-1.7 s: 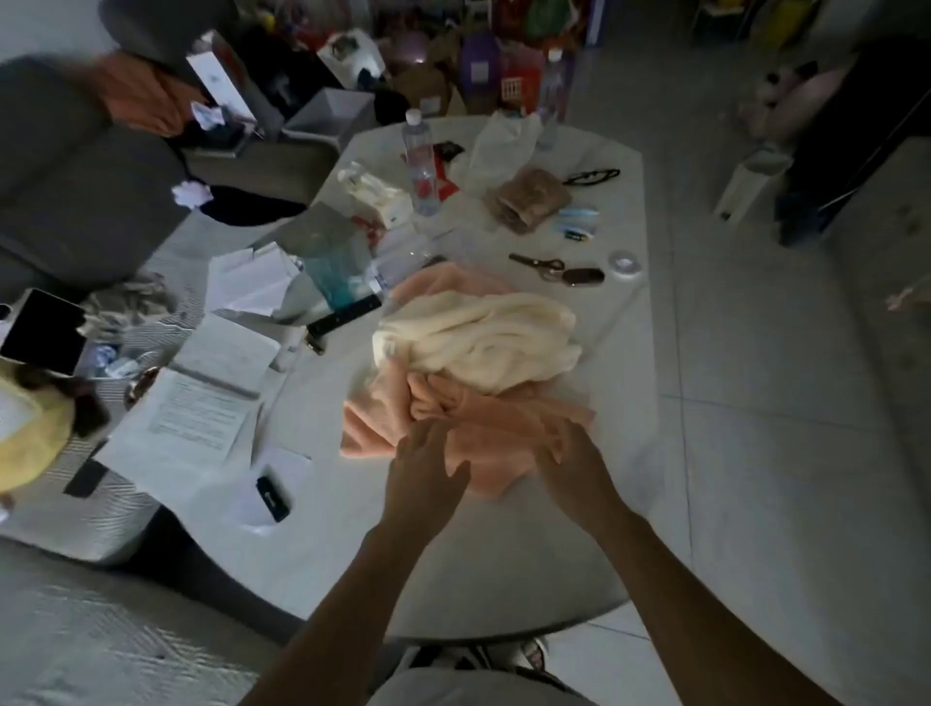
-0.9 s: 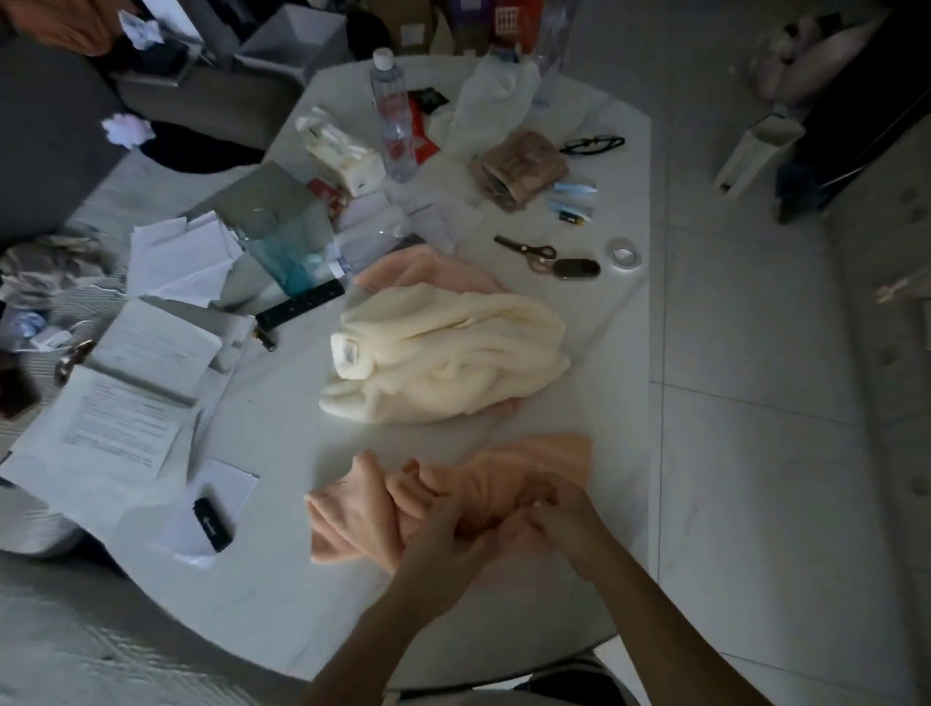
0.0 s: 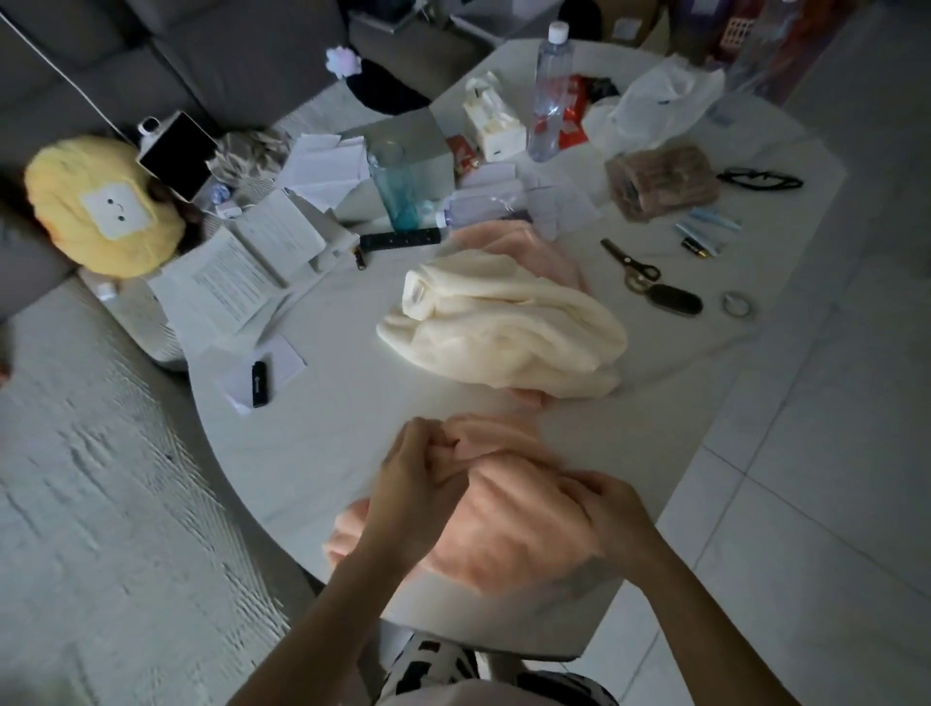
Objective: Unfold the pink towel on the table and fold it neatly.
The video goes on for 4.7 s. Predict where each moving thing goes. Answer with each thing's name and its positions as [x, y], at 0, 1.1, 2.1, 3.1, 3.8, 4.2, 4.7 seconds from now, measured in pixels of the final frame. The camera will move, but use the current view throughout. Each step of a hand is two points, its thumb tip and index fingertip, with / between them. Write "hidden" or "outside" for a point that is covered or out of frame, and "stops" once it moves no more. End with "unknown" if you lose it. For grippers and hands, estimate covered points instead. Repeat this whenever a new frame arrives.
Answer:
peach-pink towel: [487, 512] [454, 471] [442, 478] [506, 520] [476, 542] [467, 528] [440, 522]
left hand: [457, 471]/[446, 451] [359, 460]/[358, 445] [319, 483]/[322, 494] [440, 566]/[448, 548] [366, 594]/[383, 575] [348, 542]/[359, 561] [310, 512]/[311, 494]
right hand: [562, 482]/[553, 489] [537, 451]/[538, 457] [542, 451]/[550, 463] [644, 507]/[638, 492] [562, 494]/[570, 495] [488, 424]/[490, 397] [511, 470]/[505, 464]

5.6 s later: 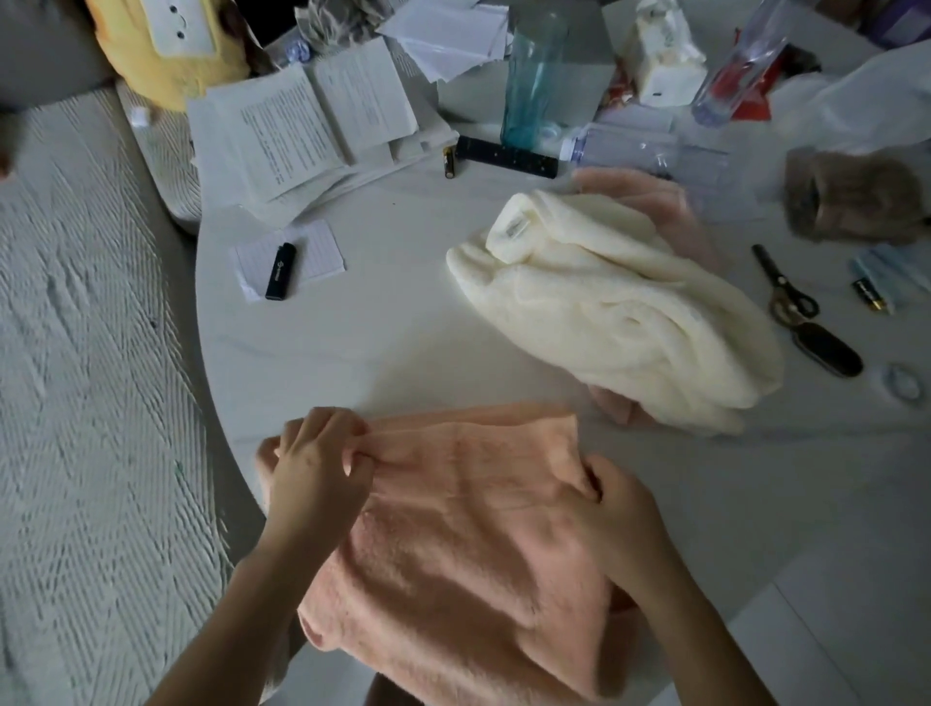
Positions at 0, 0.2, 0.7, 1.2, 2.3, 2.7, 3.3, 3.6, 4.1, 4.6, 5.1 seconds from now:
peach-pink towel: [458, 546] [465, 528] [452, 540] [467, 537] [488, 554] [508, 579] [502, 590] [526, 616] [493, 455] [530, 532] [500, 563]
left hand: [357, 460]/[365, 440] [354, 425]/[358, 416] [301, 540]/[283, 538] [378, 592]/[384, 578] [422, 659]/[398, 596] [422, 661]/[413, 649] outside/[352, 619] [267, 633]/[244, 578] outside [79, 576]/[105, 565] [359, 648]/[340, 624]
right hand: [557, 489]/[570, 496] [567, 438]/[590, 455] [601, 535]/[602, 524] [605, 563]/[616, 569] [645, 575]/[631, 581] [686, 568]/[637, 543] [676, 568]/[673, 525] [740, 516]/[757, 502] [922, 189]/[902, 69] [895, 379]/[857, 367] [687, 584]/[684, 597]

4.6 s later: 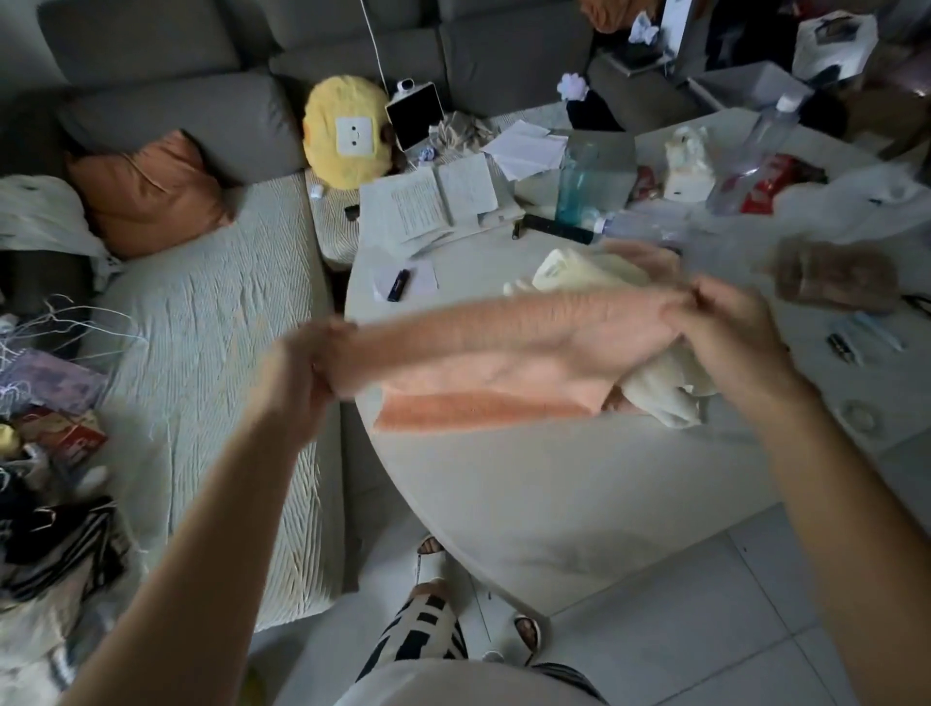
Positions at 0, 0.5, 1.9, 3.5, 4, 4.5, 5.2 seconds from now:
peach-pink towel: [502, 357] [505, 468] [468, 403] [471, 286] [482, 191] [465, 230] [507, 312]
left hand: [341, 342]/[353, 336] [410, 501]/[400, 492] [394, 325]/[382, 308] [325, 174]/[325, 189] unknown
right hand: [666, 312]/[659, 311] [630, 501]/[628, 511] [556, 396]/[560, 397] [665, 214]/[657, 213] [690, 74]/[689, 77] [652, 100]/[651, 101] [578, 348]/[594, 357]

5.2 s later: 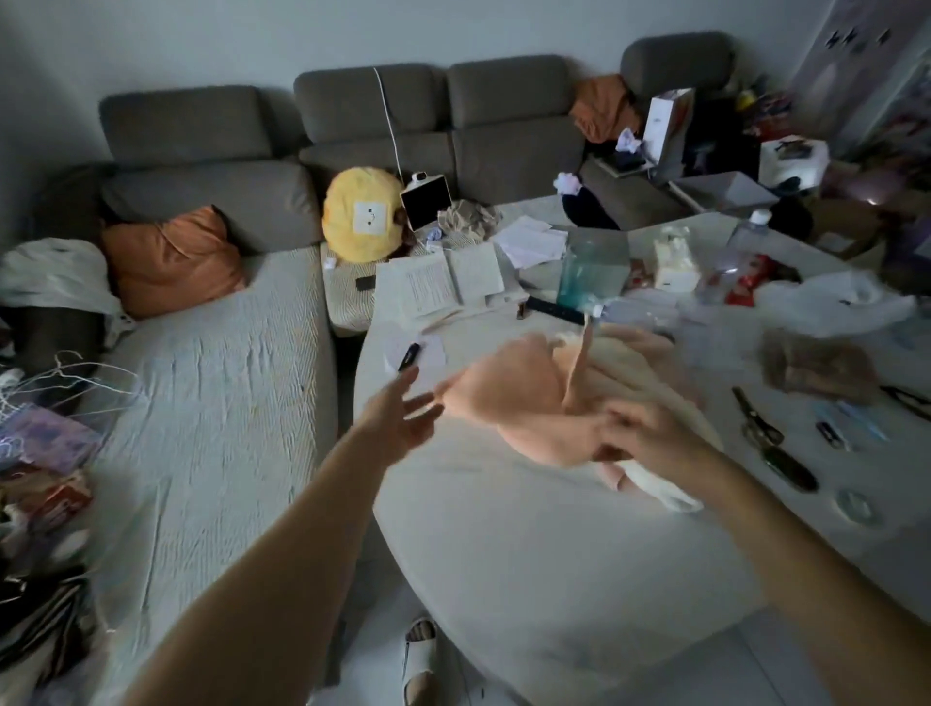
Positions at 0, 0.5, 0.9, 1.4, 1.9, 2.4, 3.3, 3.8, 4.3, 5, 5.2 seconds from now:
peach-pink towel: [524, 396] [532, 467] [514, 531] [521, 553] [506, 526] [477, 510] [486, 510] [491, 522] [486, 507] [491, 478] [490, 478]
left hand: [421, 373]/[424, 383] [468, 465]/[462, 456] [408, 568]/[408, 595] [421, 502]/[387, 493] [416, 465]/[408, 473] [426, 435]/[424, 428] [430, 411]/[429, 414] [430, 431]/[424, 436] [417, 424]/[418, 420] [390, 373]/[403, 362] [392, 371]/[410, 358]
right hand: [591, 434]/[605, 442] [640, 581]/[631, 585] [646, 658]/[654, 675] [591, 502]/[622, 502] [585, 462]/[585, 469] [554, 451]/[552, 428] [582, 489]/[581, 499] [584, 469]/[580, 475] [560, 451]/[555, 439] [649, 476]/[645, 454] [651, 474]/[641, 443]

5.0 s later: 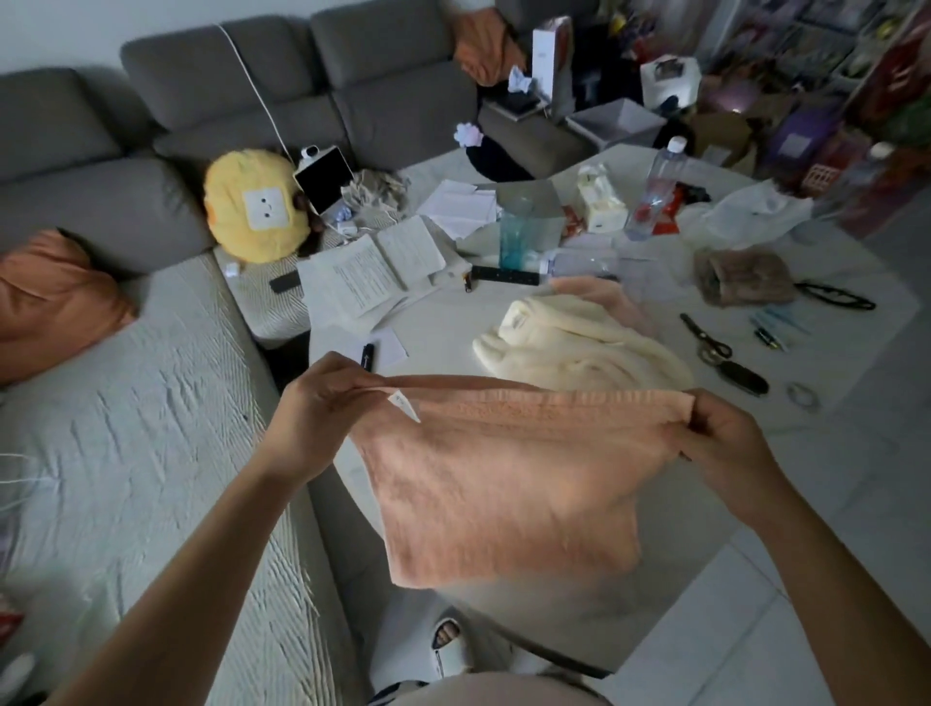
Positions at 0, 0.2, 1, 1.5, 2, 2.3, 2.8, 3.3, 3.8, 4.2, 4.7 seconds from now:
peach-pink towel: [516, 480] [514, 480] [508, 496] [509, 484] [529, 414] [555, 456] [560, 574] [543, 536] [542, 542] [549, 553] [568, 545]
left hand: [375, 398]/[390, 384] [376, 395]/[392, 376] [384, 408]/[408, 409] [375, 410]/[411, 397] [360, 327]/[379, 322] [394, 463]/[404, 460] [417, 580]/[430, 584] [433, 463]/[423, 460] [435, 564]/[428, 570] [438, 586]/[435, 607] [477, 601]/[447, 597]
right hand: [661, 433]/[656, 413] [662, 430]/[650, 404] [640, 455]/[615, 434] [632, 410]/[641, 434] [704, 329]/[707, 356] [699, 444]/[702, 459] [694, 571]/[717, 590] [636, 471]/[634, 477] [662, 543]/[679, 572] [667, 565]/[672, 582] [692, 524]/[690, 525]

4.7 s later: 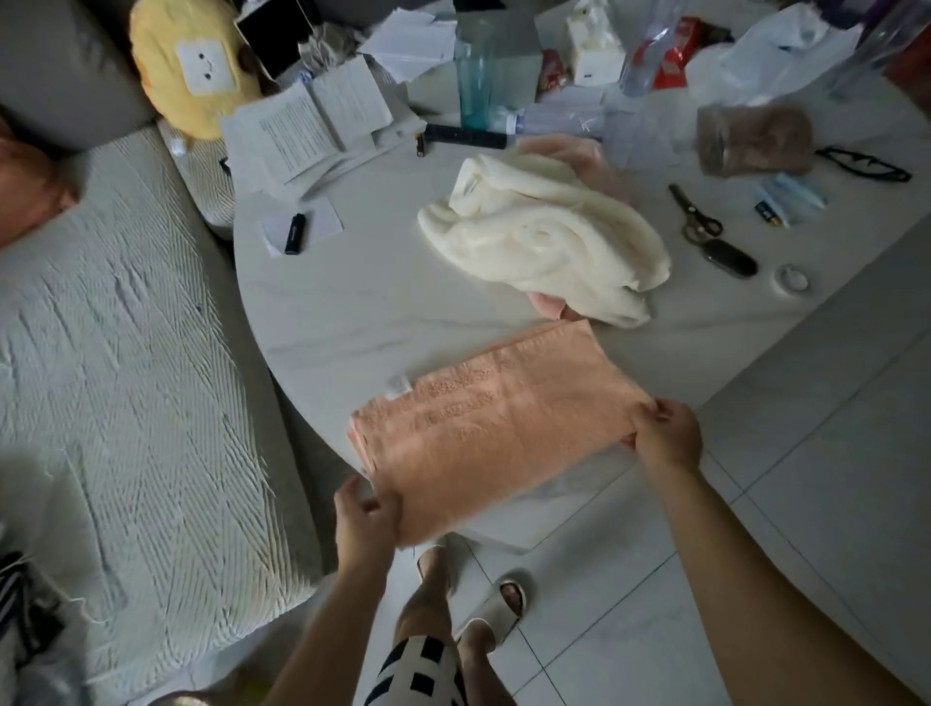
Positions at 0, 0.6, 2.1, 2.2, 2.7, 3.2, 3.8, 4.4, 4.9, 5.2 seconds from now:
peach-pink towel: [498, 429] [504, 422] [532, 408] [521, 416] [537, 427] [527, 430] [537, 417] [528, 428] [432, 321] [408, 316]
left hand: [393, 480]/[367, 477] [375, 422]/[355, 433] [436, 439]/[446, 411] [440, 433]/[456, 412] [536, 343]/[508, 364] [534, 358]/[539, 361] [554, 423]/[577, 385] [492, 389]/[489, 353] [384, 258]/[380, 268] [367, 321]/[325, 323]
right hand: [636, 410]/[636, 412] [443, 445]/[451, 388] [519, 508]/[517, 470] [512, 490]/[521, 465] [616, 429]/[620, 435] [601, 421]/[612, 415] [566, 415]/[593, 409] [575, 444]/[608, 460] [487, 314]/[486, 333] [442, 323]/[450, 343]

